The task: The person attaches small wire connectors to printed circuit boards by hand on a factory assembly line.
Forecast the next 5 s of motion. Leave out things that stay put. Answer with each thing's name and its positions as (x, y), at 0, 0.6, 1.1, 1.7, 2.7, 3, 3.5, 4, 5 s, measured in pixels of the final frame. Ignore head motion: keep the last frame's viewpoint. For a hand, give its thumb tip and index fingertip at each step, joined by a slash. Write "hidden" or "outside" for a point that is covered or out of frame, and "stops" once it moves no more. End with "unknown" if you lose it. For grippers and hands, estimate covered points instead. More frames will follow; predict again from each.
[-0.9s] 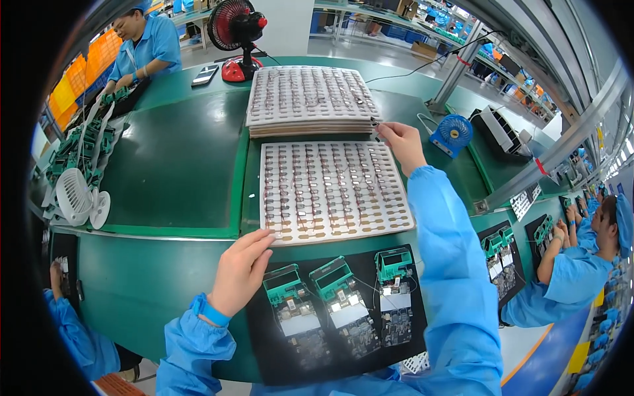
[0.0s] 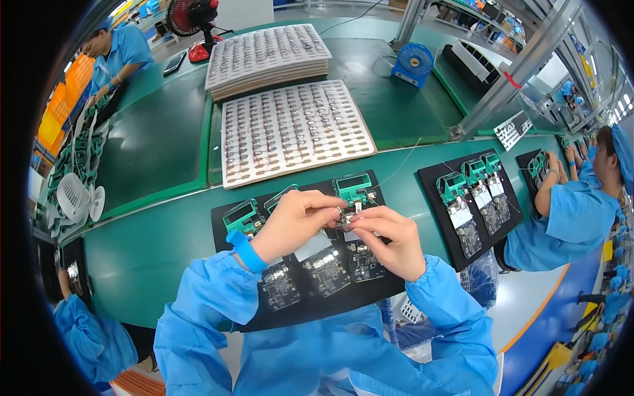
small gray adhesive strips: (346, 217) (349, 207) (355, 210) (314, 242) (294, 225) (296, 226) (296, 229) (304, 240) (247, 237)
left hand: (337, 211)/(346, 204) (343, 199)/(343, 195) (335, 213)/(345, 198) (300, 247)/(305, 238) (283, 224)/(282, 220) (284, 226)/(282, 220) (274, 243)/(280, 217) (274, 247)/(283, 217) (239, 243)/(240, 229)
right hand: (358, 230)/(353, 222) (358, 217)/(358, 210) (364, 216)/(363, 210) (326, 246)/(323, 242) (306, 233)/(306, 229) (308, 229)/(309, 227) (306, 232)/(304, 228) (308, 246)/(308, 234) (260, 244)/(260, 239)

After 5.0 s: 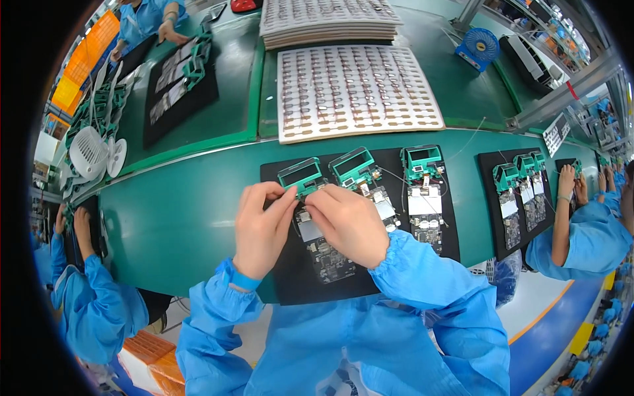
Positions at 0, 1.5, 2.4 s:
left hand: (288, 206)/(292, 191) (275, 206)/(282, 194) (278, 198)/(282, 194)
right hand: (315, 210)/(317, 205) (347, 189)/(351, 189) (364, 184)/(369, 182)

